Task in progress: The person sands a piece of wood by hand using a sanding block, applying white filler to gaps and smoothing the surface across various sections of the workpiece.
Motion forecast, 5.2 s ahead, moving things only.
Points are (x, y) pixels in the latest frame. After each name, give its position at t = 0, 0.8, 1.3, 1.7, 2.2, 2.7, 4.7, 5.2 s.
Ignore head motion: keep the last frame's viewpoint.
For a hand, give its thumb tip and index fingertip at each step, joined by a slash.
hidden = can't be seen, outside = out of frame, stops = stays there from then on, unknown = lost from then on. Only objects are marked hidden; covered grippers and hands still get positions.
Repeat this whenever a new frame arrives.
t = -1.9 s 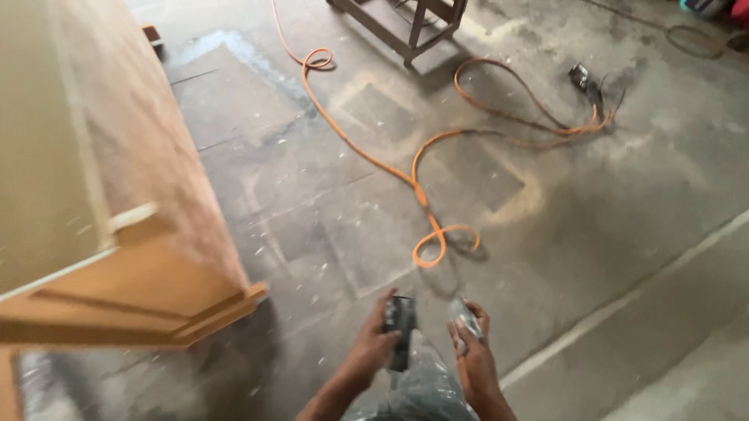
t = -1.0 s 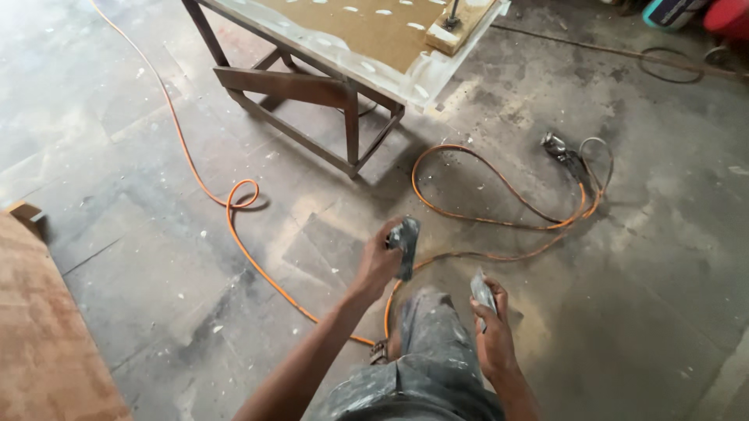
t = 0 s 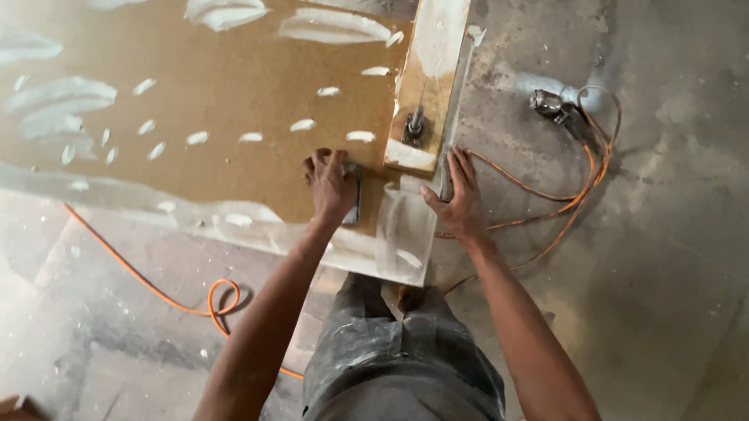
dark sanding block with white smears: (351, 195) (392, 199) stops
light grey sanding block: (447, 181) (503, 167) (497, 180) hidden hidden hidden hidden hidden
left hand: (345, 174)/(342, 154) (440, 86)/(433, 81) (441, 83)/(434, 79) (443, 84)/(437, 80) (446, 85)/(437, 81) (445, 79)/(440, 75) (445, 76)/(439, 72) (448, 72)/(441, 67)
right hand: (425, 191)/(452, 153) (493, 173)/(523, 157) (502, 156)/(521, 153) (544, 58)/(575, 51) (541, 103)/(563, 89) (517, 161)/(532, 150) (530, 53)/(543, 36) (538, 46)/(549, 32)

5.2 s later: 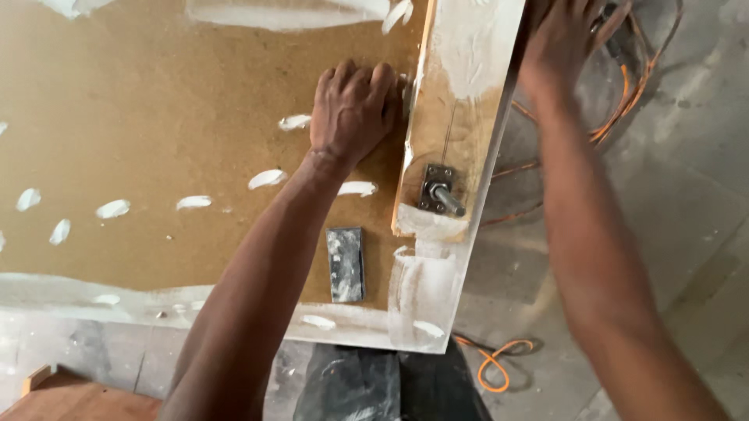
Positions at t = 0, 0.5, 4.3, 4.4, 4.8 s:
dark sanding block with white smears: (345, 264) (345, 264) (345, 264) (345, 264) (366, 223)
light grey sanding block: hidden hidden (485, 274) (484, 292) (491, 317)
right hand: (530, 14)/outside (503, 83)/(521, 47) (459, 311)/(471, 283) (450, 330)/(474, 296) (443, 354)/(480, 317)

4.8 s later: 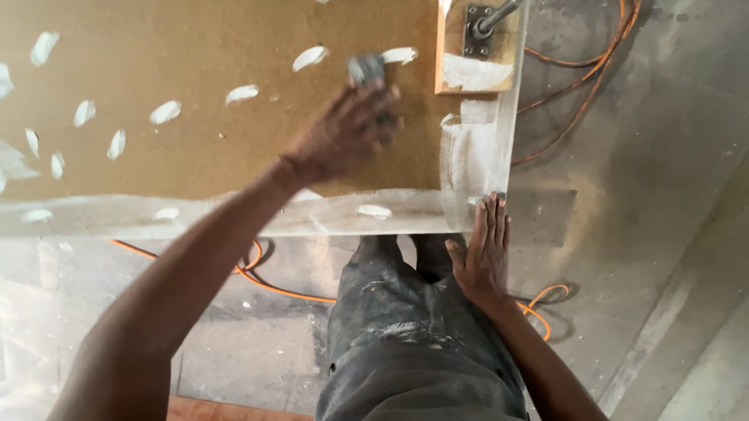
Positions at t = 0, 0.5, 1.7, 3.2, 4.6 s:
light grey sanding block: (495, 199) (368, 232) hidden hidden hidden
left hand: (381, 149)/(404, 124) (260, 177)/(260, 142) (237, 161)/(232, 122) (198, 164)/(209, 127) (195, 158)/(202, 123)
right hand: (450, 240)/(484, 203) (353, 286)/(374, 241) (306, 253)/(327, 209) (368, 241)/(393, 210) (448, 215)/(491, 200)

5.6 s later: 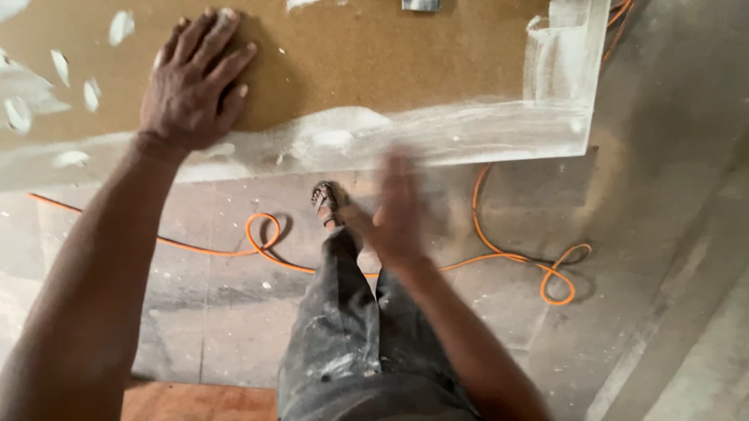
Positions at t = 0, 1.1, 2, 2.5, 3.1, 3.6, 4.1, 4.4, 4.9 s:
light grey sanding block: hidden hidden (319, 145) (278, 147) (275, 117) stops
right hand: (372, 204)/(417, 155) (400, 192)/(430, 147) (264, 213)/(285, 145) (217, 216)/(234, 162) (399, 157)/(412, 115) (439, 44)/(465, 11) (440, 45)/(464, 8) (438, 55)/(458, 17) (446, 58)/(467, 20)

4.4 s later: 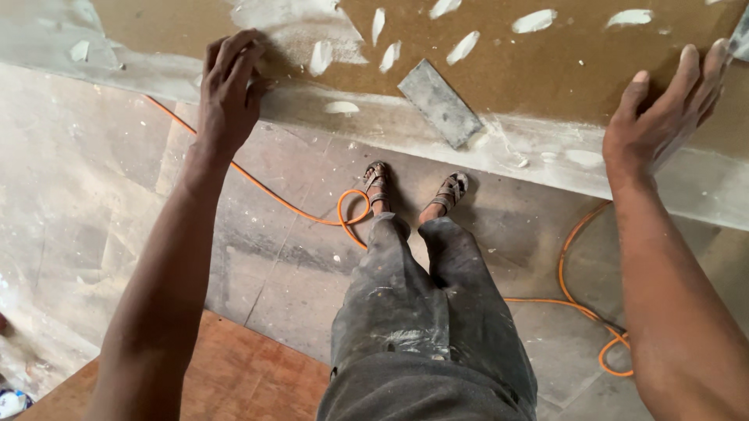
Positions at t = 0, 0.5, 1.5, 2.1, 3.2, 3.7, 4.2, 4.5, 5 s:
light grey sanding block: (440, 104) (440, 104) (440, 104) (440, 104) (440, 104) (440, 104) (440, 104) (440, 104) (446, 64)
left hand: (267, 79)/(260, 46) (259, 56)/(261, 42) outside outside outside (368, 127)/(367, 80) (556, 162)/(548, 106) (521, 141)/(552, 114) (492, 106)/(487, 55)
right hand: (642, 89)/(687, 54) (648, 94)/(696, 61) (645, 90)/(687, 61) (647, 85)/(690, 58) (648, 86)/(687, 59) (645, 90)/(685, 60) (650, 95)/(691, 69) (653, 94)/(695, 71) (653, 97)/(698, 71)

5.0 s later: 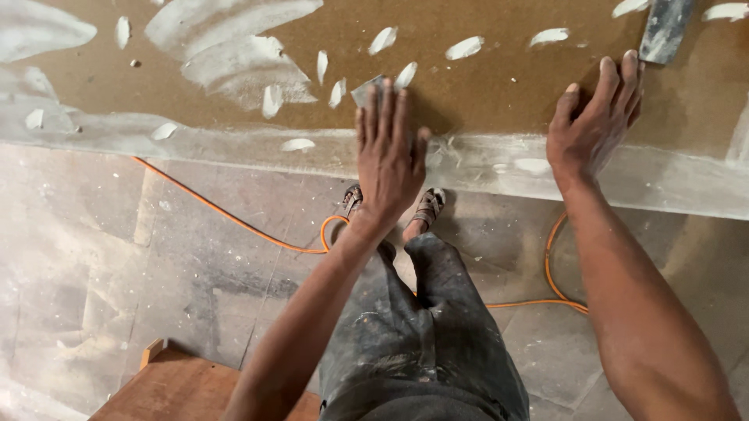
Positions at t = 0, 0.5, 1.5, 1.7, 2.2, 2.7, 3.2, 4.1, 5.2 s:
light grey sanding block: (377, 103) (475, 171) (334, 158) (308, 156) hidden hidden hidden hidden hidden
left hand: (419, 136)/(399, 93) (501, 210)/(464, 152) (556, 200)/(561, 158) (343, 159)/(318, 134) (461, 176)/(437, 145) (628, 200)/(621, 151) (508, 181)/(466, 144) (493, 194)/(470, 150) (667, 241)/(649, 176)
right hand: (573, 93)/(606, 63) (581, 87)/(612, 55) (701, 84)/(738, 50) (694, 78)/(736, 40) (693, 57)/outside (675, 65)/(722, 15) (683, 63)/(718, 16) (693, 54)/(734, 6) (734, 52)/outside

